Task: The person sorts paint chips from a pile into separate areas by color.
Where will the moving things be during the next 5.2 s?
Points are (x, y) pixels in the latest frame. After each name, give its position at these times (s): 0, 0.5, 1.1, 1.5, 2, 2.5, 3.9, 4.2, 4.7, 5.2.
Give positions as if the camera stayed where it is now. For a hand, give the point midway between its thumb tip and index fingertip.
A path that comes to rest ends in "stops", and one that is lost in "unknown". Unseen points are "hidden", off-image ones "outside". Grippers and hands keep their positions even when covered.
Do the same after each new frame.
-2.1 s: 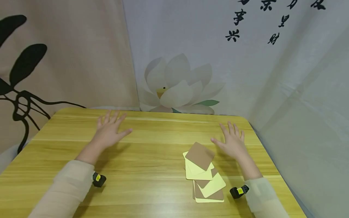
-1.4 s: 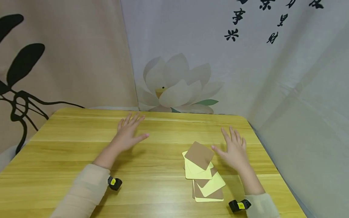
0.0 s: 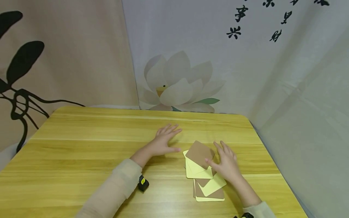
brown paint chip: (200, 155) (200, 155) (200, 155) (200, 155) (199, 155) (199, 155) (184, 150) (177, 150) (164, 149) (156, 149)
left hand: (178, 139) (186, 144) (193, 148) (193, 150) (193, 152) (194, 152) (179, 149) (172, 149) (159, 149) (151, 149)
right hand: (207, 150) (203, 154) (202, 156) (202, 156) (201, 156) (202, 157) (188, 151) (180, 151) (167, 150) (159, 150)

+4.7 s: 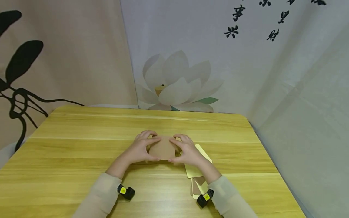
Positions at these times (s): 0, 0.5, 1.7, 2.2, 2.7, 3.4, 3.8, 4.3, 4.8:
brown paint chip: (162, 148) (154, 148) stops
left hand: (158, 148) (150, 148) (149, 150) (150, 149) (156, 148) (172, 154) (179, 157) (187, 158) (187, 160)
right hand: (166, 149) (157, 149) (156, 150) (160, 151) (174, 153) (192, 155) (195, 155) (195, 155) unknown

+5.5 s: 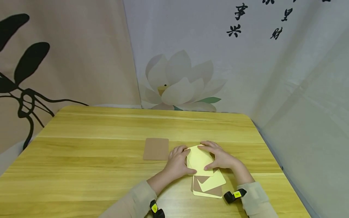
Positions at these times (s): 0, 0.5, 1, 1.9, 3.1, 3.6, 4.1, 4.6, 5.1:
yellow paint chip: (200, 158) (199, 158) (195, 158) (176, 168) (154, 179) stops
left hand: (190, 160) (190, 160) (186, 159) (165, 169) (145, 180) (143, 181) (144, 177) (158, 172) (174, 168)
right hand: (198, 157) (197, 158) (193, 157) (175, 169) (155, 182) (154, 182) (155, 180) (169, 175) (185, 170)

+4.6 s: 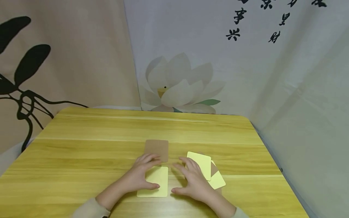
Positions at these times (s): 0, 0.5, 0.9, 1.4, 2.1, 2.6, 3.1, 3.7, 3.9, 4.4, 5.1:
yellow paint chip: (198, 165) (198, 165) (198, 165) (197, 165) (198, 166) (198, 165) (193, 166) (182, 170) (177, 172) (166, 177) (154, 182)
left hand: (158, 173) (174, 170) (183, 167) (188, 166) (188, 166) (187, 167) (182, 168) (171, 172) (166, 173) (155, 178) (145, 183)
right hand: (169, 177) (185, 172) (194, 169) (197, 169) (198, 170) (198, 169) (193, 170) (182, 174) (176, 176) (166, 180) (156, 185)

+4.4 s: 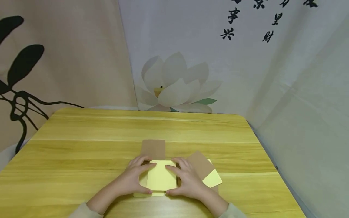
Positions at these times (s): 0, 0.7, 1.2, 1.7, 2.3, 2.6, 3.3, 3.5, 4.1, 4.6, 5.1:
yellow paint chip: (162, 176) (150, 181) stops
left hand: (151, 178) (141, 183) (140, 183) (141, 179) (151, 177) (160, 178) (179, 175) (184, 173) (190, 171) stops
right hand: (162, 179) (152, 185) (152, 185) (154, 184) (171, 176) (181, 173) (194, 167) stops

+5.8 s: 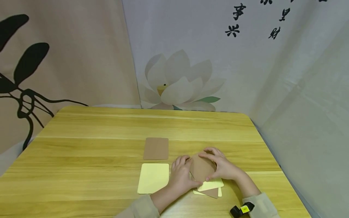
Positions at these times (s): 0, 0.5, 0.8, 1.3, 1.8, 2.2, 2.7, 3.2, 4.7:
brown paint chip: (203, 167) (203, 168) (203, 168) (202, 169) (200, 166) (192, 163) (176, 158) (165, 151) (155, 148)
left hand: (194, 171) (194, 171) (194, 172) (194, 172) (191, 167) (183, 163) (167, 157) (156, 151) (148, 148)
right hand: (198, 166) (199, 167) (199, 167) (199, 168) (197, 164) (191, 161) (176, 156) (165, 149) (157, 147)

